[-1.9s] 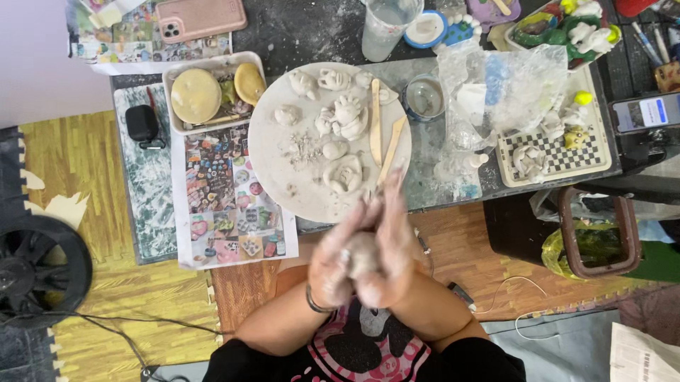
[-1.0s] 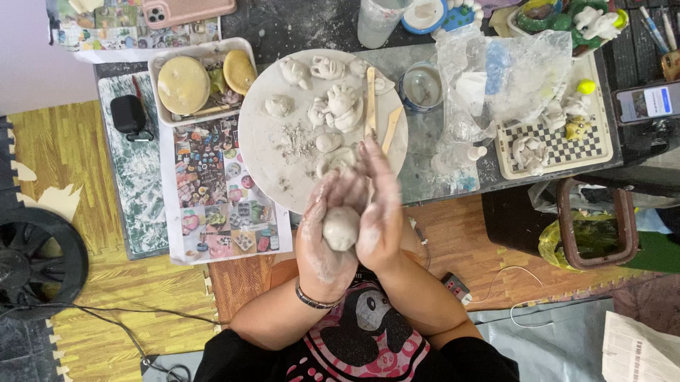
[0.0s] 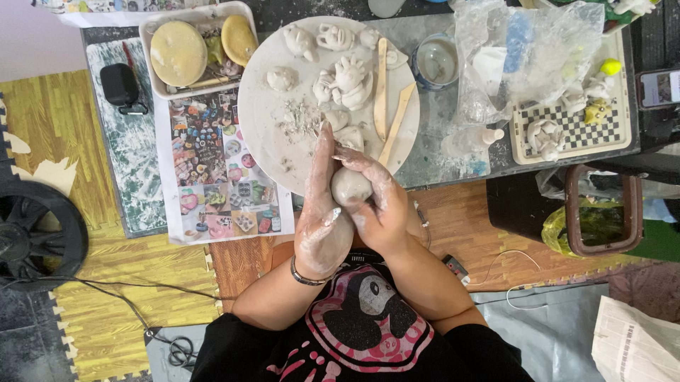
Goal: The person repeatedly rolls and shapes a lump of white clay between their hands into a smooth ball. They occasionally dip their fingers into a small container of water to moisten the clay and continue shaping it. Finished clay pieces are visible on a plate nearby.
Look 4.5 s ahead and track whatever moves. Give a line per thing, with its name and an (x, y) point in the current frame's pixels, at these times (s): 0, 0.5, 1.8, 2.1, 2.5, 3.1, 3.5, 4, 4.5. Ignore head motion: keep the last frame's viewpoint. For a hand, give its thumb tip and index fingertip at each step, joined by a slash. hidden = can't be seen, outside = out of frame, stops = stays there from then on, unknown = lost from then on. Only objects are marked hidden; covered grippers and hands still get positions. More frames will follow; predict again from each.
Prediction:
smooth white clay ball: (351, 187) (344, 195) (326, 206) (349, 241) (382, 218) (385, 232) (371, 236) (376, 241) (388, 241)
left hand: (331, 217)/(324, 135) (344, 215)/(315, 140) (313, 194)/(315, 184) (363, 235)/(357, 217) (371, 233)/(349, 169) (394, 250)/(344, 163) (361, 255)/(347, 168) (376, 244)/(374, 165) (377, 274)/(356, 182)
right hand: (349, 196)/(351, 159) (360, 214)/(340, 175) (417, 201)/(410, 154) (392, 195)/(361, 144) (417, 180)/(405, 128) (412, 243)/(397, 178) (379, 253)/(411, 189) (375, 224)/(401, 153) (432, 212)/(454, 155)

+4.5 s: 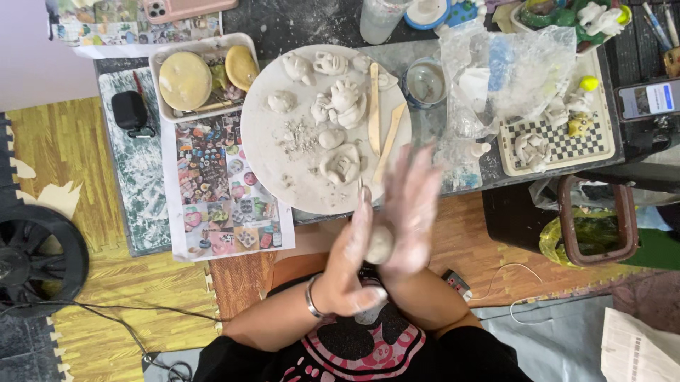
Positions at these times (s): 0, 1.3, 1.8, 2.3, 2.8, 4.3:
smooth white clay ball: (378, 243) (330, 233) (327, 238) (322, 237) hidden (322, 253)
left hand: (369, 275)/(346, 189) (280, 219)/(328, 183) (288, 205)/(313, 163) (296, 190)/(329, 158) (320, 219)/(364, 199) (255, 213)/(308, 161)
right hand: (419, 214)/(437, 160) (315, 249)/(306, 211) (318, 246)/(308, 222) (299, 288)/(288, 269) (356, 258)/(342, 217) (307, 326)/(291, 281)

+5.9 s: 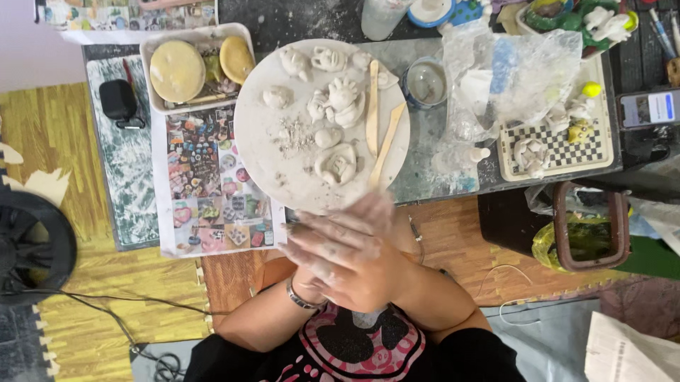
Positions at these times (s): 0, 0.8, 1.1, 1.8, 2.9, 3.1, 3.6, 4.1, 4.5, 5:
smooth white clay ball: hidden (325, 253) (331, 256) (377, 240) (371, 254) (383, 237) (370, 253) (347, 240) (344, 241) (372, 257)
left hand: (329, 230)/(346, 206) (332, 269)/(341, 229) (301, 216)/(332, 176) (352, 219)/(371, 181) (370, 257)/(363, 196) (365, 275)/(353, 203) (369, 259)/(360, 203) (339, 246)/(326, 169) (326, 252)/(319, 167) (350, 290)/(349, 191)
right hand: (312, 281)/(296, 240) (302, 283)/(295, 258) (317, 288)/(304, 250) (359, 245)/(367, 191) (384, 294)/(353, 244) (387, 279)/(380, 209) (382, 265)/(381, 195) (367, 280)/(375, 207) (358, 298)/(388, 200) (388, 282)/(430, 182)

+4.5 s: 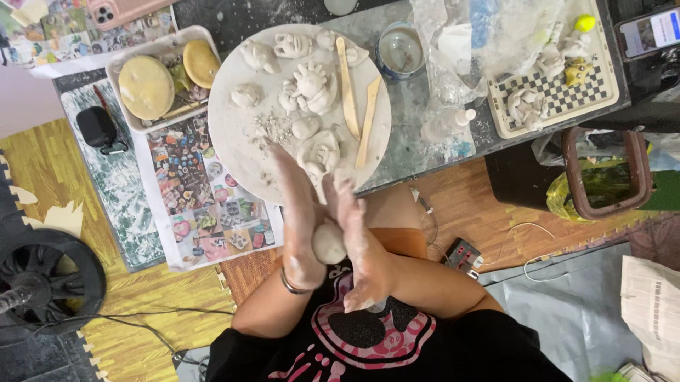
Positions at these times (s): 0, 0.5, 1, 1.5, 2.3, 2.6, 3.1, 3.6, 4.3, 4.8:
smooth white clay ball: (329, 243) (359, 256) (353, 240) (341, 190) (345, 217) (344, 220) (345, 222) (346, 218) (345, 233) (344, 233)
left hand: (310, 260)/(294, 168) (341, 294)/(329, 189) (334, 256)/(317, 185) (319, 194)/(334, 168) (326, 204)/(342, 199) (322, 207)/(340, 206) (323, 212)/(344, 210) (331, 214)/(336, 204) (319, 224)/(343, 207) (317, 233)/(343, 206)
right hand: (352, 298)/(368, 194) (379, 280)/(412, 167) (372, 254)/(375, 176) (381, 181)/(363, 122) (327, 243)/(325, 195) (327, 248)/(326, 199) (334, 257)/(340, 216) (329, 246)/(340, 219) (328, 259)/(334, 233) (327, 261)/(334, 204)

